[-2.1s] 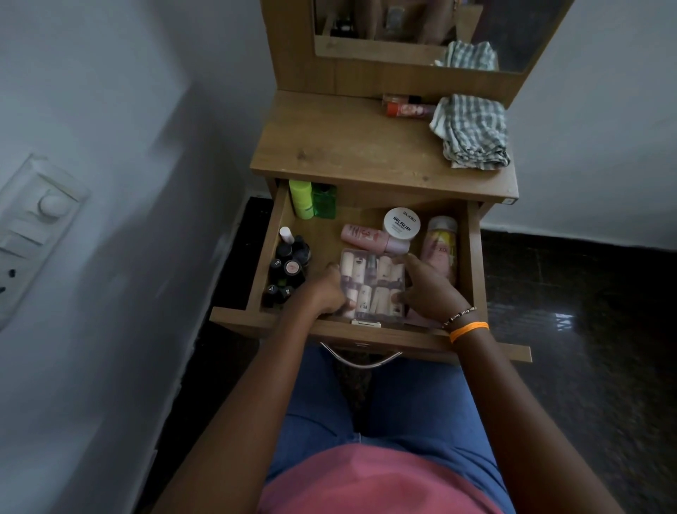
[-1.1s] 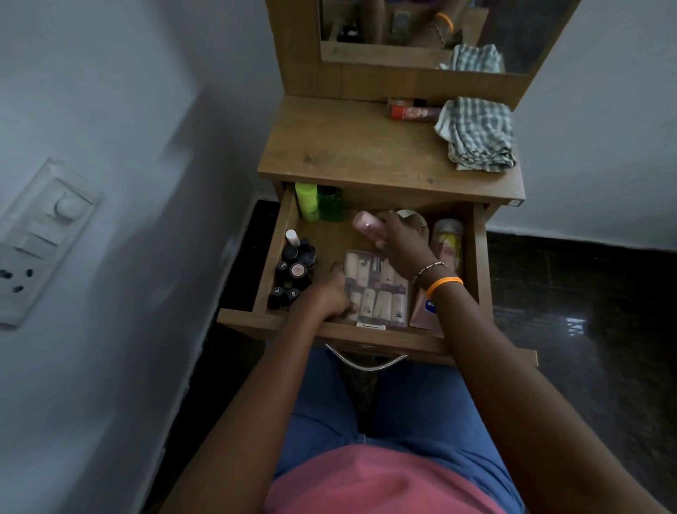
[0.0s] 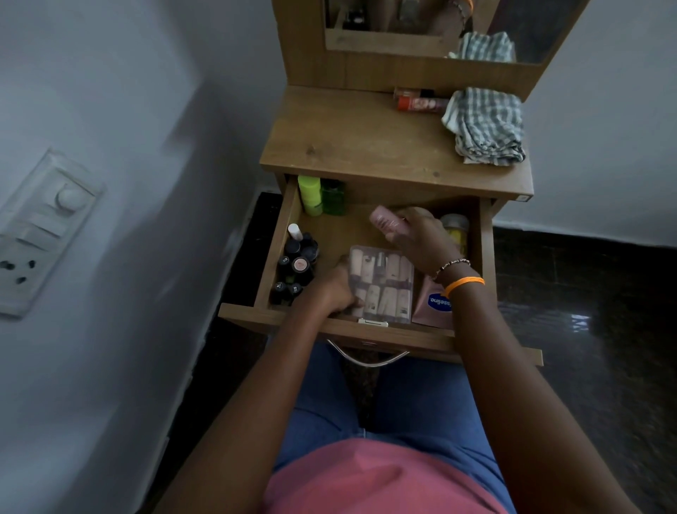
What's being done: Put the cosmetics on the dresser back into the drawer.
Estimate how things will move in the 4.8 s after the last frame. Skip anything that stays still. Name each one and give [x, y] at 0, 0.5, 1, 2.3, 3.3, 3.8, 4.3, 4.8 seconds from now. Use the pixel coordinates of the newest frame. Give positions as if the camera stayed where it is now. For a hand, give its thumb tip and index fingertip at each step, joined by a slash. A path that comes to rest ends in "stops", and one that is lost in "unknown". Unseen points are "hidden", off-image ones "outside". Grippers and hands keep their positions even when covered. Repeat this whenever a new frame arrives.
pink cosmetic bottle: [394, 225] [381, 224] [385, 239] [392, 237] [375, 239] stops
pink tube with red cap: [421, 104] [421, 104] [421, 104] [415, 103] [375, 186] [357, 225] [340, 205] [329, 225]
lip gloss with black cap: [414, 93] [414, 93] [414, 93] [413, 93] [358, 181] [307, 200] [295, 200] [298, 201]
left hand: [363, 302]/[354, 259] [360, 300]/[355, 250] [380, 264]/[357, 215] [374, 236]/[362, 196] [360, 187]/[357, 171] [310, 202]/[307, 195] [288, 205]/[291, 190] [286, 208]/[285, 196]
right hand: [390, 232]/[394, 214] [384, 236]/[379, 213] [419, 231]/[406, 208] [431, 127]/[412, 115] [365, 194]/[369, 176] [352, 215]/[336, 217] [329, 216]/[330, 203] [328, 226]/[326, 220]

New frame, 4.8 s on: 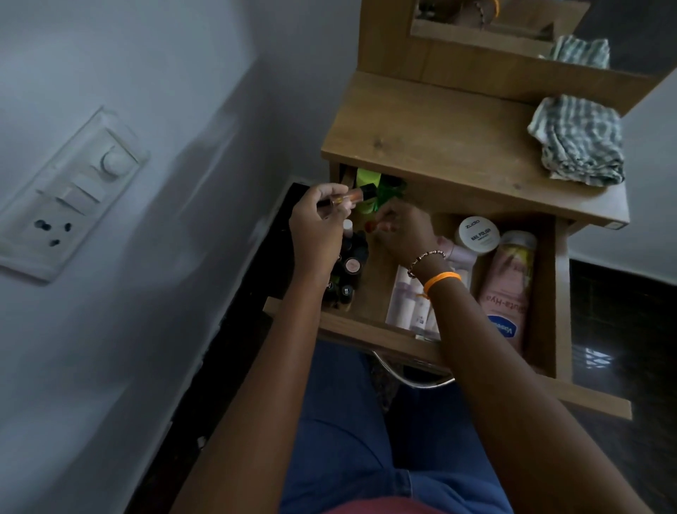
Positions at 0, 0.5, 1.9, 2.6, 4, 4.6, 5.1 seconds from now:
pink tube with red cap: [379, 227] [376, 226] [363, 226] stops
lip gloss with black cap: [353, 196] [349, 199] [373, 192] [363, 202] hidden hidden hidden
left hand: [345, 203]/[346, 189] [338, 208]/[340, 191] [329, 211]/[341, 203] [321, 214]/[335, 203] [321, 220]/[336, 209] [340, 232]/[349, 196] [316, 224]/[340, 201]
right hand: [380, 228]/[378, 221] [375, 236]/[372, 225] [387, 191]/[395, 194] [365, 197]/[365, 190] [359, 194]/[360, 194] [370, 233]/[362, 217] [398, 226]/[386, 212]

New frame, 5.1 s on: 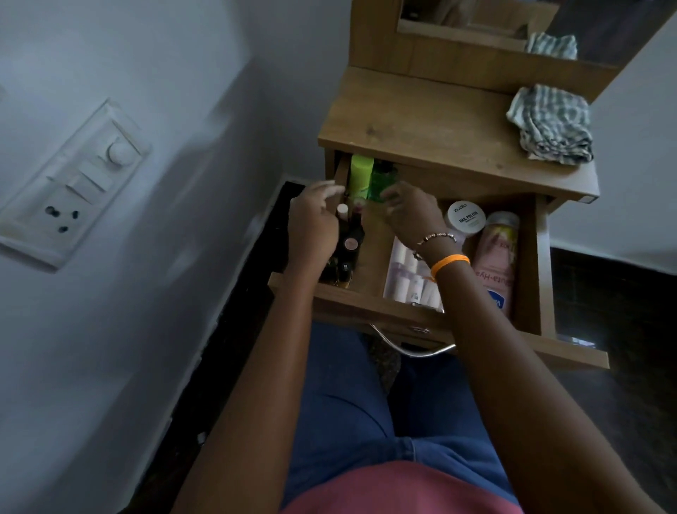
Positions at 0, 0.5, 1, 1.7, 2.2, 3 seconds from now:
pink cosmetic bottle: [453, 236] [453, 236] [453, 236] [422, 227] [443, 229] [443, 229]
wooden drawer: [427, 261] [427, 261] [427, 261] [427, 261] [434, 263] [440, 213]
left hand: [315, 206]/[338, 185] [319, 234]/[330, 222] [317, 230]/[329, 216] [423, 278]/[400, 265] [427, 312]/[408, 259] [422, 242]/[425, 169]
right hand: [392, 208]/[380, 196] [366, 257]/[365, 255] [390, 240]/[389, 226] [400, 220]/[401, 213] [474, 276]/[449, 253] [446, 260]/[478, 183]

